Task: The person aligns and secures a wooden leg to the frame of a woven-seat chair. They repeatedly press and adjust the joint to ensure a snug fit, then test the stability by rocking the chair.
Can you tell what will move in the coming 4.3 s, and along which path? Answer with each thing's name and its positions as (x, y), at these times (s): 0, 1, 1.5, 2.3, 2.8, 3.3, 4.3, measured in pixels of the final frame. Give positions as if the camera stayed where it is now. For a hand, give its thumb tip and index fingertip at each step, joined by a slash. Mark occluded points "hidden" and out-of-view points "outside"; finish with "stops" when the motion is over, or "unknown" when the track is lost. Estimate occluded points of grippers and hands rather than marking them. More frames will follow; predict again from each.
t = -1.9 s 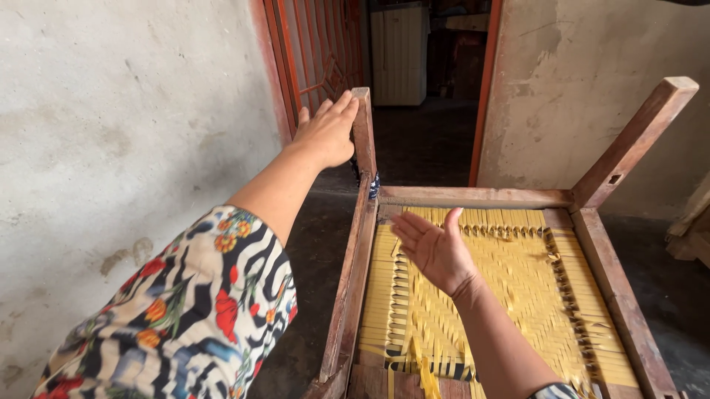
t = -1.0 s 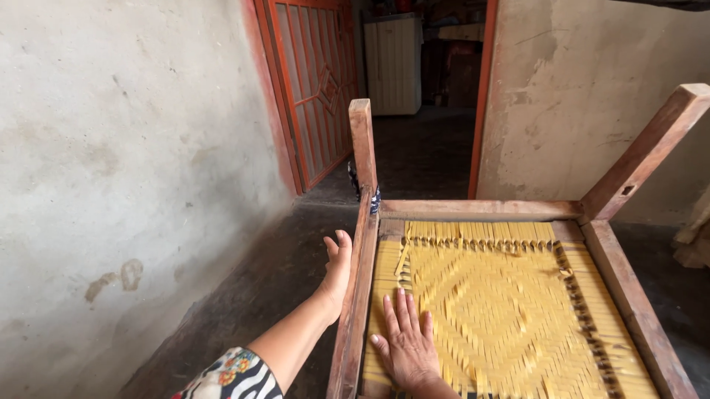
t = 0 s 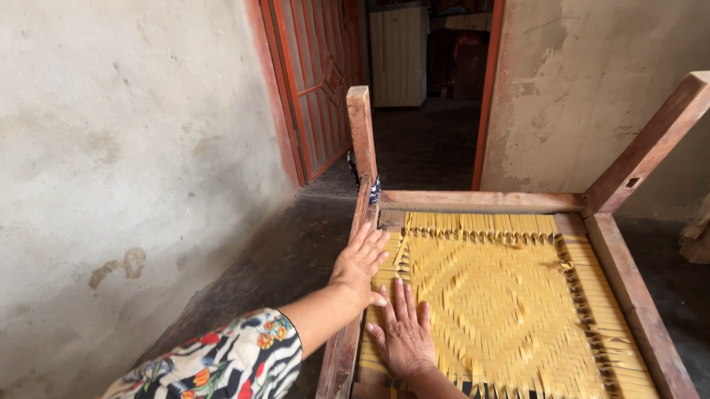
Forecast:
left hand: (370, 285)/(382, 237) (326, 226)/(328, 231) (373, 230)/(347, 200) (410, 311)/(417, 250) (327, 211)/(316, 201) (295, 213)/(288, 219) (396, 312)/(403, 257)

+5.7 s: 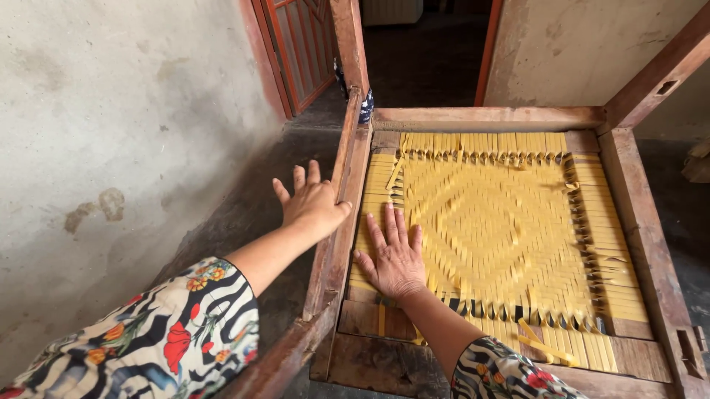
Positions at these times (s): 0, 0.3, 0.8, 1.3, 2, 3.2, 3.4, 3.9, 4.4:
left hand: (348, 207)/(327, 193) (348, 205)/(329, 210) (349, 201)/(333, 202) (343, 237)/(321, 219) (350, 223)/(343, 227) (324, 266)/(314, 260) (324, 264)/(308, 259) (299, 201)/(295, 159) (322, 183)/(314, 148)
right hand: (356, 252)/(371, 213) (357, 250)/(372, 211) (357, 248)/(371, 210) (359, 262)/(375, 214) (413, 272)/(425, 229) (383, 270)/(387, 228) (346, 236)/(353, 206) (289, 242)/(327, 195) (295, 255)/(314, 204)

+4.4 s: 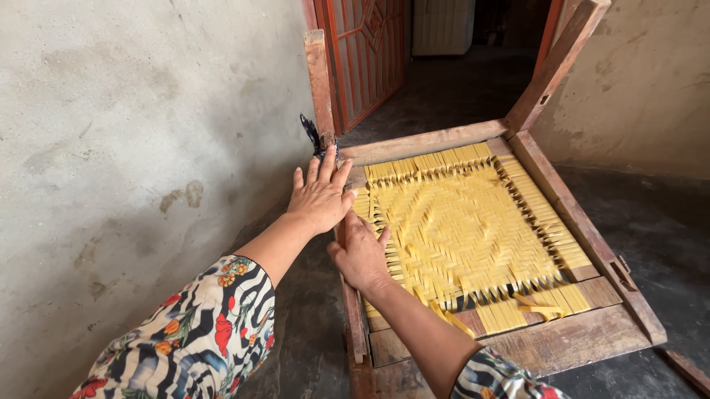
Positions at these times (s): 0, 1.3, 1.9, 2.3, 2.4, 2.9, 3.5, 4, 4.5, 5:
wooden chair with yellow woven seat: (453, 224) (460, 232) (467, 230) stops
left hand: (357, 190)/(350, 160) (314, 74)/(319, 54) (315, 74)/(324, 54) (320, 71)/(331, 46) (328, 71)/(333, 44) (325, 68)/(329, 47) (337, 100)/(321, 33) (334, 100)/(322, 31) stops
right hand: (334, 247)/(349, 207) (332, 227)/(335, 211) (339, 229)/(339, 207) (341, 229)/(342, 209) (342, 228)/(342, 209) (340, 227)/(342, 208) (336, 207)/(348, 199) (336, 208)/(345, 205) (336, 213)/(342, 206) (336, 214)/(342, 206)

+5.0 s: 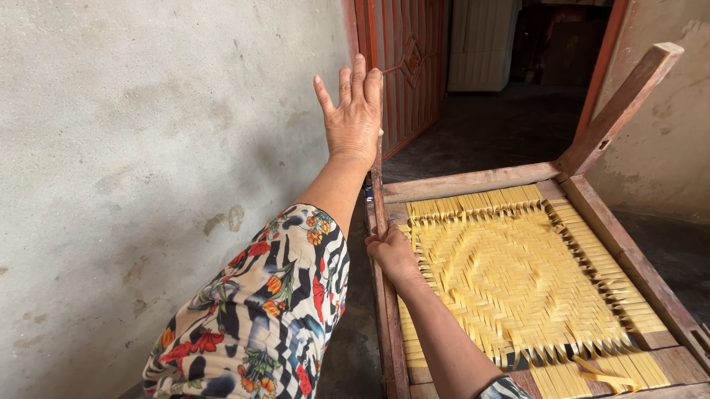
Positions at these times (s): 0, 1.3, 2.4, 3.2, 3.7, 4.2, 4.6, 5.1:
wooden chair with yellow woven seat: (509, 273) (505, 275) (489, 269) (488, 263) stops
left hand: (374, 133)/(374, 71) (365, 122)/(372, 72) (381, 245)/(358, 203) (383, 226)/(364, 189) (388, 278)/(362, 238) (391, 318)/(362, 267) (394, 338)/(382, 295) (390, 335)/(393, 320)
right hand: (371, 248)/(376, 240) (368, 250)/(384, 231) (391, 322)/(395, 278) (410, 390)/(408, 338) (409, 392)/(405, 339) (411, 390)/(410, 339) outside/(417, 349) outside/(413, 351)

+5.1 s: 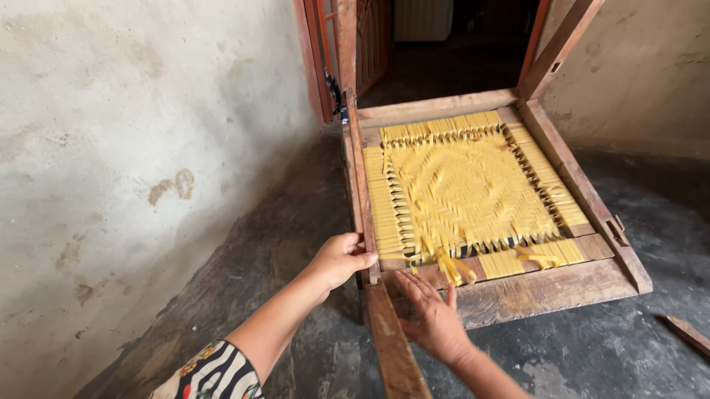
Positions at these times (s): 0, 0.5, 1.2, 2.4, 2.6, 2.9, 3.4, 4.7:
wooden chair with yellow woven seat: (463, 188) (463, 186) (461, 188) (459, 196) (460, 194) (472, 201) (458, 194) (458, 190)
left hand: (375, 256)/(376, 246) (368, 233)/(365, 239) (367, 233)/(358, 242) (363, 235)/(353, 242) (356, 235)/(348, 244) (349, 240)/(345, 237) (323, 291)/(330, 269) (327, 286)/(335, 267)
right hand: (401, 324)/(397, 272) (377, 328)/(378, 293) (373, 329)/(372, 299) (380, 340)/(371, 305) (375, 340)/(362, 302) (358, 340)/(350, 300) (370, 277)/(370, 241) (356, 253)/(356, 251)

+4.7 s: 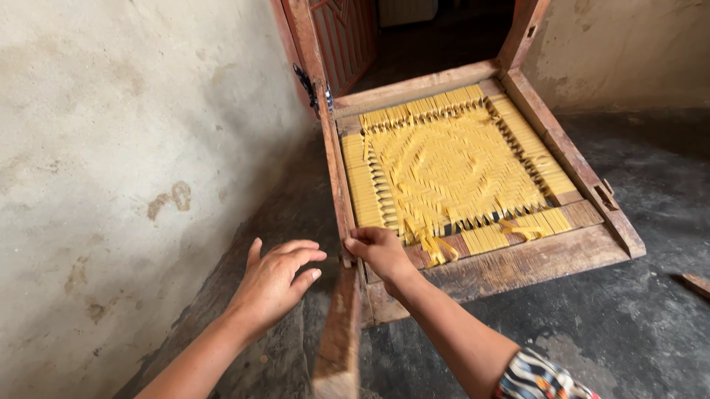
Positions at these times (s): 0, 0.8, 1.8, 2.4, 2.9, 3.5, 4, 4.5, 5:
left hand: (316, 273)/(324, 254) (322, 281)/(327, 261) (345, 236)/(345, 246) (344, 235)/(342, 244) (344, 235)/(342, 243) (343, 242)/(344, 245) (336, 249)/(322, 206) (344, 268)/(332, 207) (346, 269)/(326, 206)
right hand: (347, 240)/(348, 238) (370, 272)/(367, 249) (346, 306)/(348, 256) (344, 306)/(348, 259) (344, 306)/(348, 259) (346, 306)/(349, 253) (358, 298)/(355, 225) (349, 267)/(366, 197) (346, 263)/(372, 207)

